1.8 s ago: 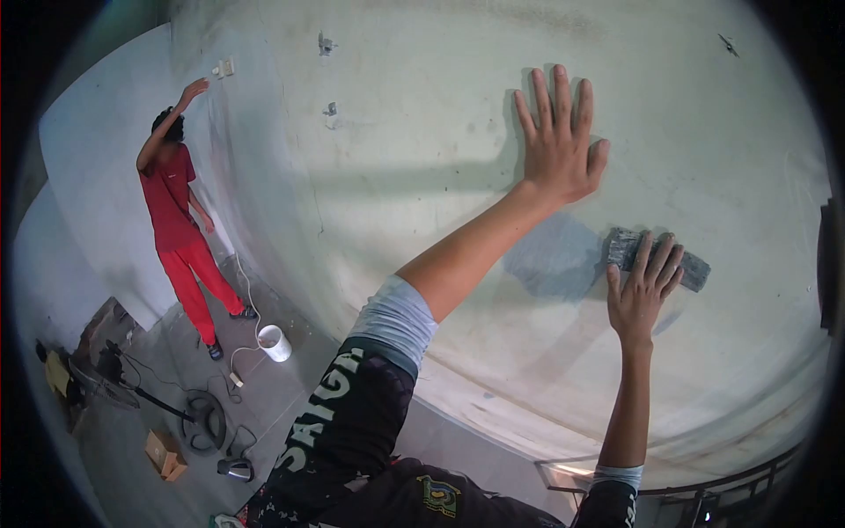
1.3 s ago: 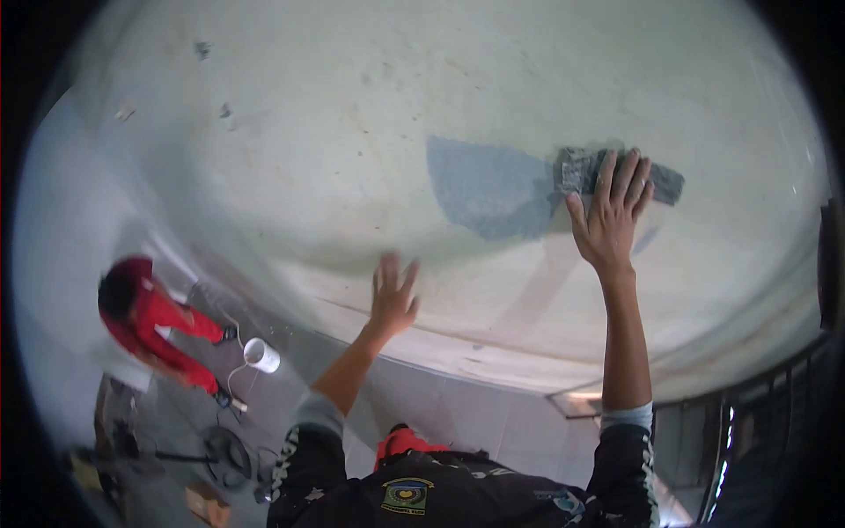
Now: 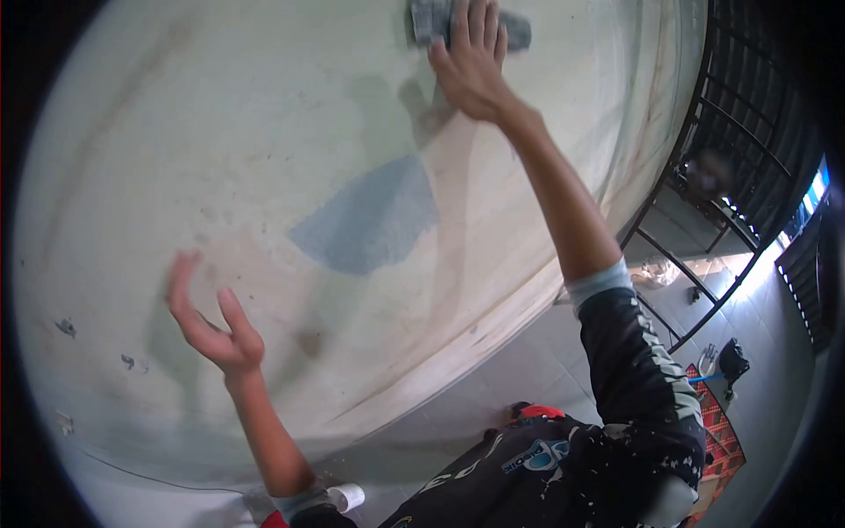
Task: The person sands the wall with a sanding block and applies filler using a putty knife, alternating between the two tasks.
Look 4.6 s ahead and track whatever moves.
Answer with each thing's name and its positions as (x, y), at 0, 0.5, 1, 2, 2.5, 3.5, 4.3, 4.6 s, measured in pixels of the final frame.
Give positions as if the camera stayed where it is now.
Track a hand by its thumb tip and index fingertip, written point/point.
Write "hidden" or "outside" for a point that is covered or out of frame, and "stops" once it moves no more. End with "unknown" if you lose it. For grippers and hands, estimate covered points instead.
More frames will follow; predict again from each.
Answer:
dark gray sanding block: (469, 26) (477, 169) (473, 167) outside outside outside (434, 7) outside
left hand: (230, 285)/(194, 256) (258, 219)/(209, 196) stops
right hand: (418, 55)/(469, 4) (453, 206)/(476, 144) (431, 189)/(475, 132) outside outside outside (367, 58)/outside (369, 48)/outside

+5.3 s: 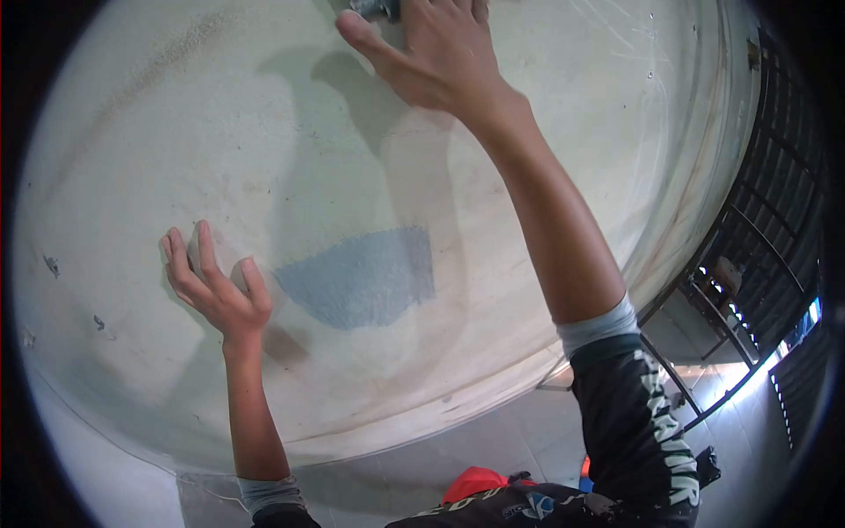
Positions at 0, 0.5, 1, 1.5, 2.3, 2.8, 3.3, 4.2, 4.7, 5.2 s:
dark gray sanding block: (389, 7) (356, 13) (376, 51) (363, 132) (519, 258) (552, 437) (589, 427) (459, 452) (412, 508) (382, 503)
right hand: (340, 53)/outside (315, 68)/outside (300, 139)/(351, 26) (306, 225)/(325, 120) (499, 278)/(508, 240) (569, 408)/(546, 410) (606, 407)/(593, 410) (450, 445)/(453, 426) (408, 498)/(422, 484) (385, 502)/(398, 501)

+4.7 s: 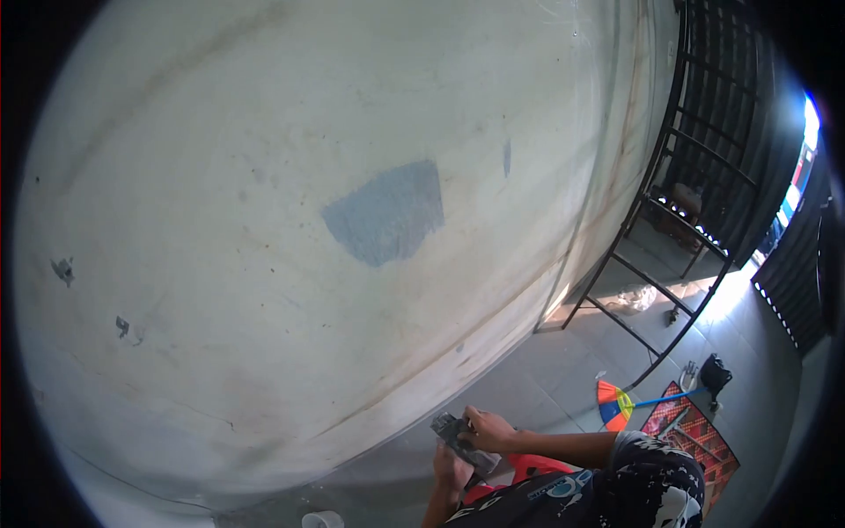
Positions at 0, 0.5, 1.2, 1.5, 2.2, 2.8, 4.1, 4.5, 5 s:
dark gray sanding block: (465, 444) (435, 449) (535, 107) (464, 153) (467, 152) (495, 137) (539, 102) (524, 117) (491, 128)
left hand: (441, 435)/(461, 420) (427, 438)/(438, 432) (308, 188)/(284, 154) (314, 184)/(287, 151) (315, 189)/(289, 154) (316, 189)/(288, 157) stops
right hand: (458, 435)/(466, 418) (437, 447)/(448, 444) (546, 120)/(543, 101) (424, 194)/(457, 147) (431, 178)/(466, 141) (466, 169)/(494, 131) (496, 122)/(531, 97) (498, 145)/(524, 113) (472, 160)/(484, 124)

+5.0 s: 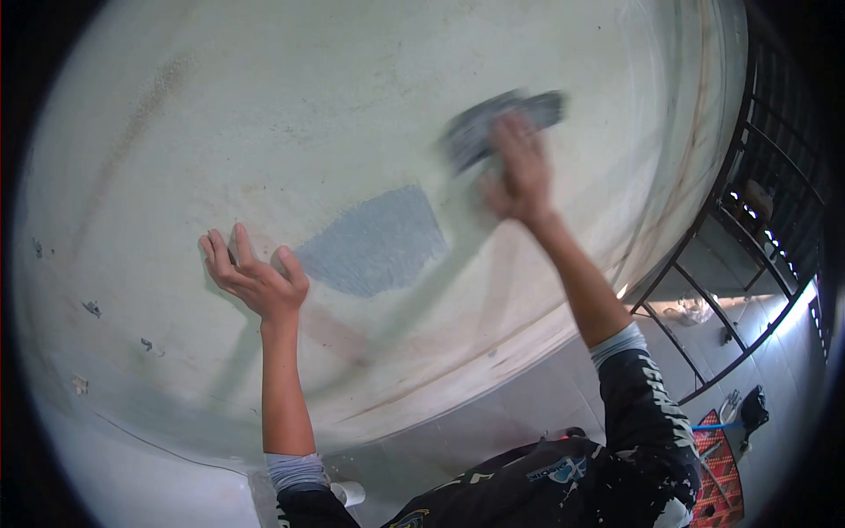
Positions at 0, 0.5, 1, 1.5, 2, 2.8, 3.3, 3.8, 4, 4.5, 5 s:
dark gray sanding block: (503, 127) (444, 158) (441, 179) (442, 172) (401, 156) (559, 81) (515, 77) (583, 27) (413, 91) (522, 71) (544, 39)
left hand: (278, 242)/(235, 219) (279, 245)/(238, 221) (277, 245)/(237, 223) (279, 248)/(239, 226) (281, 249)/(240, 228) (280, 249)/(238, 230) (277, 251)/(235, 232) (279, 254)/(238, 235) (283, 257)/(243, 237) (295, 244)/(240, 238) (297, 242)/(245, 238)
right hand: (480, 171)/(492, 124) (422, 215)/(426, 166) (419, 238)/(429, 183) (416, 225)/(437, 169) (368, 213)/(402, 149) (533, 104)/(556, 82) (469, 86)/(528, 59) (515, 17)/outside (366, 197)/(368, 83) (472, 137)/(498, 52) (486, 82)/(524, 14)

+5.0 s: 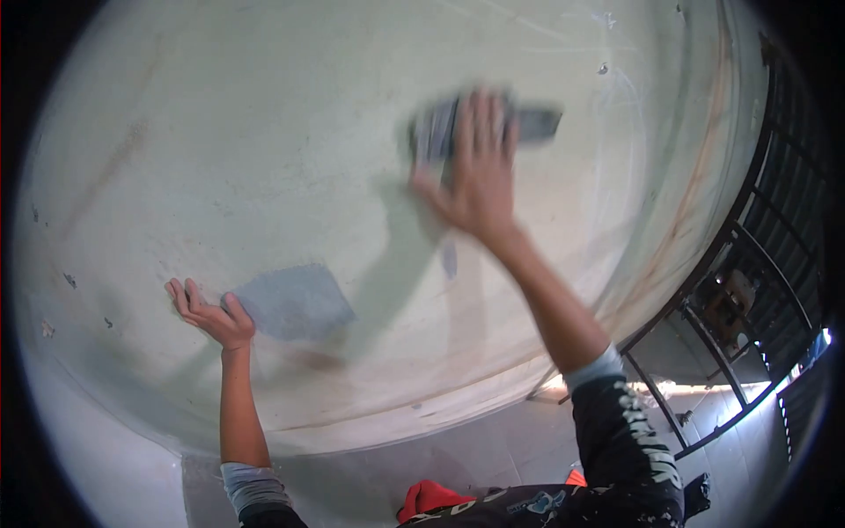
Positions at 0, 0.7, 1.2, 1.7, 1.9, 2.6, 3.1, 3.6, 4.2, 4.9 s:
dark gray sanding block: (485, 127) (466, 132) (465, 183) (416, 181) (419, 55) (405, 73) outside outside outside outside
right hand: (408, 172)/(469, 95) (411, 186)/(451, 101) (413, 236)/(443, 160) (361, 211)/(396, 134) (364, 87)/(408, 14) (344, 92)/(402, 33) outside outside (465, 29)/outside (489, 3)/outside

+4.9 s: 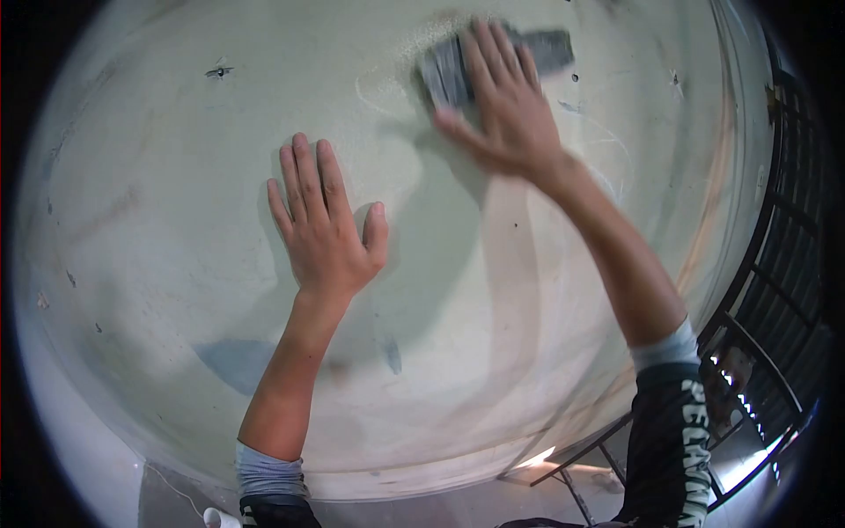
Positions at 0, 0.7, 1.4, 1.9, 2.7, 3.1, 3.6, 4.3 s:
dark gray sanding block: (494, 63) (452, 8) (512, 316) outside outside outside (279, 524) (125, 210)
right hand: (429, 108)/(469, 22) (377, 37)/outside (479, 318)/(492, 296) (409, 496)/(393, 496) outside outside/(288, 525) (268, 518)/(279, 517) (423, 512)/(421, 516)

